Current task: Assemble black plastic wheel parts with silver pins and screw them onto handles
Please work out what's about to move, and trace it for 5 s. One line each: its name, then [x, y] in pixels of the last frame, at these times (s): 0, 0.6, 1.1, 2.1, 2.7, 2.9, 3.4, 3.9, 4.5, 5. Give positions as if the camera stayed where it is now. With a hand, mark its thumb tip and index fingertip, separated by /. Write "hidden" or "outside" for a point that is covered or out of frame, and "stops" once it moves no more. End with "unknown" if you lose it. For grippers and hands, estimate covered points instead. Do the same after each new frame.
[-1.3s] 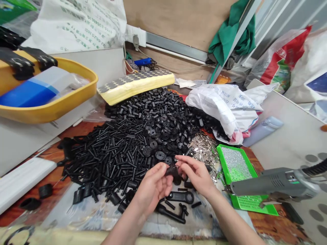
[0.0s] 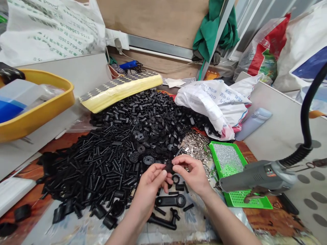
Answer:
black plastic wheel with silver pin: [169, 167] [168, 168] [179, 156] [220, 139] [212, 146] [193, 158] [185, 163] [186, 159] [181, 159] [180, 159]
black plastic handle: hidden hidden hidden hidden [185, 147] [177, 163] [170, 168] [178, 173] [176, 174] [174, 173]
left hand: [171, 169]/[168, 169] [173, 174]/[171, 164] [162, 155]/[160, 150] [202, 124]/[199, 120] [183, 147]/[189, 145] [180, 169]/[183, 155] [171, 152]/[176, 148] [180, 160]/[183, 153] [179, 162]/[180, 153] [180, 162]/[178, 153]
right hand: [173, 166]/[173, 165] [173, 168]/[171, 168] [187, 158]/[185, 159] [226, 142]/[224, 142] [217, 146]/[214, 146] [199, 156]/[194, 157] [191, 164]/[189, 166] [193, 160]/[191, 161] [188, 161]/[185, 161] [187, 162]/[185, 159]

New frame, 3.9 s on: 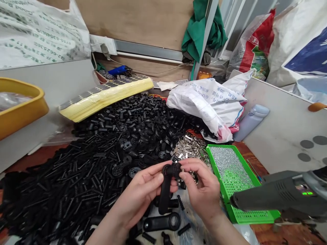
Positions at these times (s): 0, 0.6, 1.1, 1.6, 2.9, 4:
black plastic wheel with silver pin: [176, 171] [170, 172] [169, 171] [168, 172] [162, 172] [168, 170]
left hand: [167, 173]/[173, 163] [166, 176]/[169, 163] [167, 176]/[166, 163] [165, 173]/[168, 163] [165, 168]/[164, 167] [171, 167]/[167, 170]
right hand: [184, 171]/[180, 173] [179, 173]/[174, 174] [177, 174]/[174, 171] [176, 175]/[171, 169] [165, 180]/[166, 171] [170, 169]/[170, 171]

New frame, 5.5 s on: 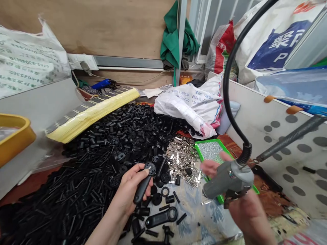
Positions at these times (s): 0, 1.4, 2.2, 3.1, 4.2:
black plastic wheel with silver pin: [150, 169] [199, 182] [196, 180] stops
black plastic handle: [143, 185] [195, 196] [193, 195] [191, 196] [191, 197]
gray electric screwdriver: [228, 180] [253, 154] [253, 155] [240, 157] [226, 156]
left hand: [151, 168]/[147, 170] [202, 181]/[196, 183] [199, 179]/[194, 181] [197, 179]/[191, 179] [196, 179]/[190, 181]
right hand: [245, 205]/[217, 171] [234, 150]/[239, 155] [233, 153]/[238, 157] [222, 164]/[223, 165] [202, 162]/[207, 165]

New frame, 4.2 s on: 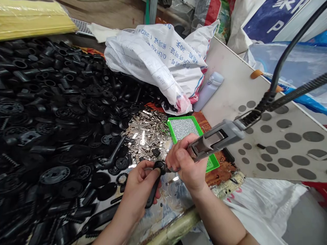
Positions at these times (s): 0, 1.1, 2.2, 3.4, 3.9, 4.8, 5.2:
black plastic handle: [154, 186] [154, 187] [156, 190] [158, 179] [154, 179] stops
gray electric screwdriver: [208, 143] [223, 137] [224, 138] [256, 151] [236, 154] [231, 157] [231, 156]
left hand: [163, 166]/[155, 166] [166, 166]/[160, 165] [168, 169]/[162, 167] [168, 170]/[164, 168] [167, 170]/[163, 167] [167, 170]/[164, 169] [167, 170]/[164, 170]
right hand: [174, 151]/[179, 152] [209, 134]/[208, 140] [211, 136]/[210, 138] [272, 164]/[226, 153] [243, 181]/[207, 158] [225, 190]/[200, 162] [229, 189]/[198, 159]

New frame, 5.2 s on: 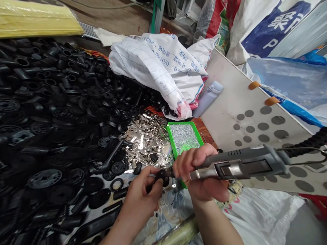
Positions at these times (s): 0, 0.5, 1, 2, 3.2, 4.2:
black plastic wheel with silver pin: [163, 178] [161, 178] [160, 180] [127, 169] [41, 214] hidden
black plastic handle: [152, 186] [150, 185] [151, 187] [111, 191] outside hidden
gray electric screwdriver: [232, 165] [217, 161] [204, 150] [209, 183] stops
left hand: [165, 177]/[162, 176] [165, 178]/[160, 179] [162, 180]/[160, 181] [123, 190]/[113, 156] [40, 241]/[25, 189] unknown
right hand: [233, 201]/[199, 167] [190, 184]/[187, 167] [174, 155]/[174, 159] [160, 196]/[180, 207] [49, 224]/[36, 207] [35, 240]/[35, 217]

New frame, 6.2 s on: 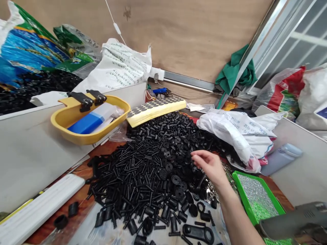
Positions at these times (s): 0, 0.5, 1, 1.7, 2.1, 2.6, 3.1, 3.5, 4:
black plastic wheel: hidden hidden hidden [192, 171] [186, 168] [184, 167] [189, 172] stops
flat silver pin: hidden hidden hidden hidden hidden [207, 167] [196, 170] stops
right hand: [193, 157]/[190, 156] [171, 164]/[166, 160] [173, 165]/[172, 165] [195, 174]/[196, 184] [212, 163]/[209, 161] [209, 167]/[206, 162] [198, 170]/[199, 169] [197, 174]/[197, 170] [199, 173]/[200, 169]

